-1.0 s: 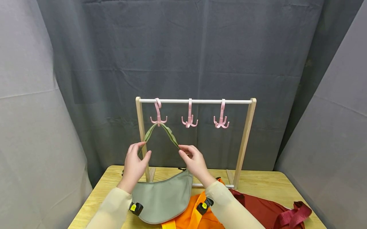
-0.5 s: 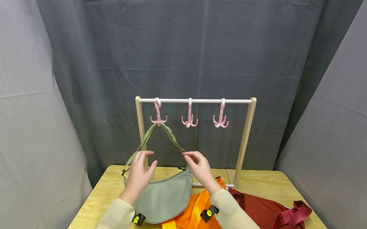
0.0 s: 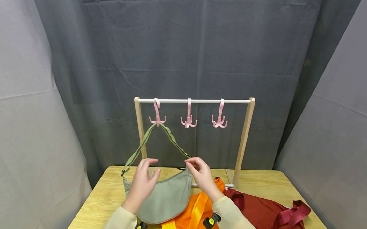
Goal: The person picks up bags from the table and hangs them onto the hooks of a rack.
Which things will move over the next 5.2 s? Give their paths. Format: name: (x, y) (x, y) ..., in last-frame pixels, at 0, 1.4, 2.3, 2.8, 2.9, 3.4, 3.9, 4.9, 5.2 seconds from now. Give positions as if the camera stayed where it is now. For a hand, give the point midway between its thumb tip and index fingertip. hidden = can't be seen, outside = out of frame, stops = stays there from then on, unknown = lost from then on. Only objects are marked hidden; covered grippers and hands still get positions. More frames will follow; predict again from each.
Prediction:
left hand: (165, 164) (181, 186) (188, 204) (190, 213) (190, 214) (190, 217) (190, 221) outside outside
right hand: (191, 162) (198, 183) (198, 199) (200, 204) (200, 205) (201, 209) (201, 212) (202, 215) (202, 215)

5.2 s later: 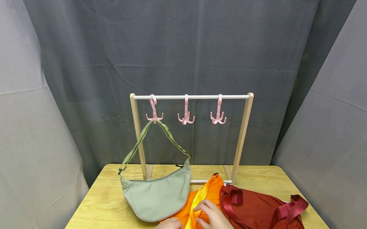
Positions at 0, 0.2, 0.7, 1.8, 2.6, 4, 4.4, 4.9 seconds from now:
left hand: outside outside (189, 228) (189, 220) (188, 218) (189, 219) (188, 215) (187, 211)
right hand: (201, 212) (201, 212) (201, 213) (202, 212) (197, 211) (196, 207) (197, 206) (198, 203)

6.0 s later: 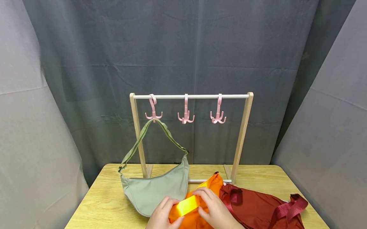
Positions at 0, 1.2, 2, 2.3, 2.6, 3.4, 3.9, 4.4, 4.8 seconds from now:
left hand: (187, 207) (186, 201) (187, 195) (187, 193) (187, 191) (188, 187) (187, 185) stops
right hand: (200, 199) (203, 193) (205, 188) (205, 185) (206, 183) (207, 180) (207, 178) stops

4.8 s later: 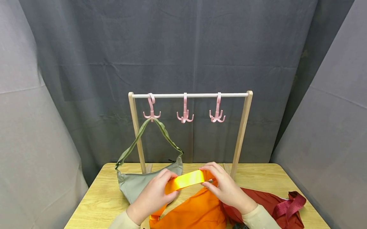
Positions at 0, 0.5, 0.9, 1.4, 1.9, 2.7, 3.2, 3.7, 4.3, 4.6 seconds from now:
left hand: (184, 183) (183, 184) (184, 179) (183, 179) (182, 179) (181, 177) (180, 175) (180, 173) (181, 169) (181, 167)
right hand: (205, 175) (206, 174) (206, 171) (206, 170) (207, 169) (207, 168) (206, 166) (207, 165) (207, 161) (207, 159)

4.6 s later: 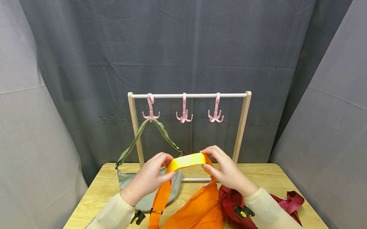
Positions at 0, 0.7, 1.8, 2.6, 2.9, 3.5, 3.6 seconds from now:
orange shoulder bag: (195, 214) (194, 213) (193, 212) (190, 209) (189, 208) (186, 206) (185, 206)
left hand: (181, 167) (181, 161) (181, 153) (180, 146) (179, 144) (178, 139) (177, 138)
right hand: (206, 159) (205, 154) (204, 148) (204, 141) (203, 139) (202, 136) (202, 135)

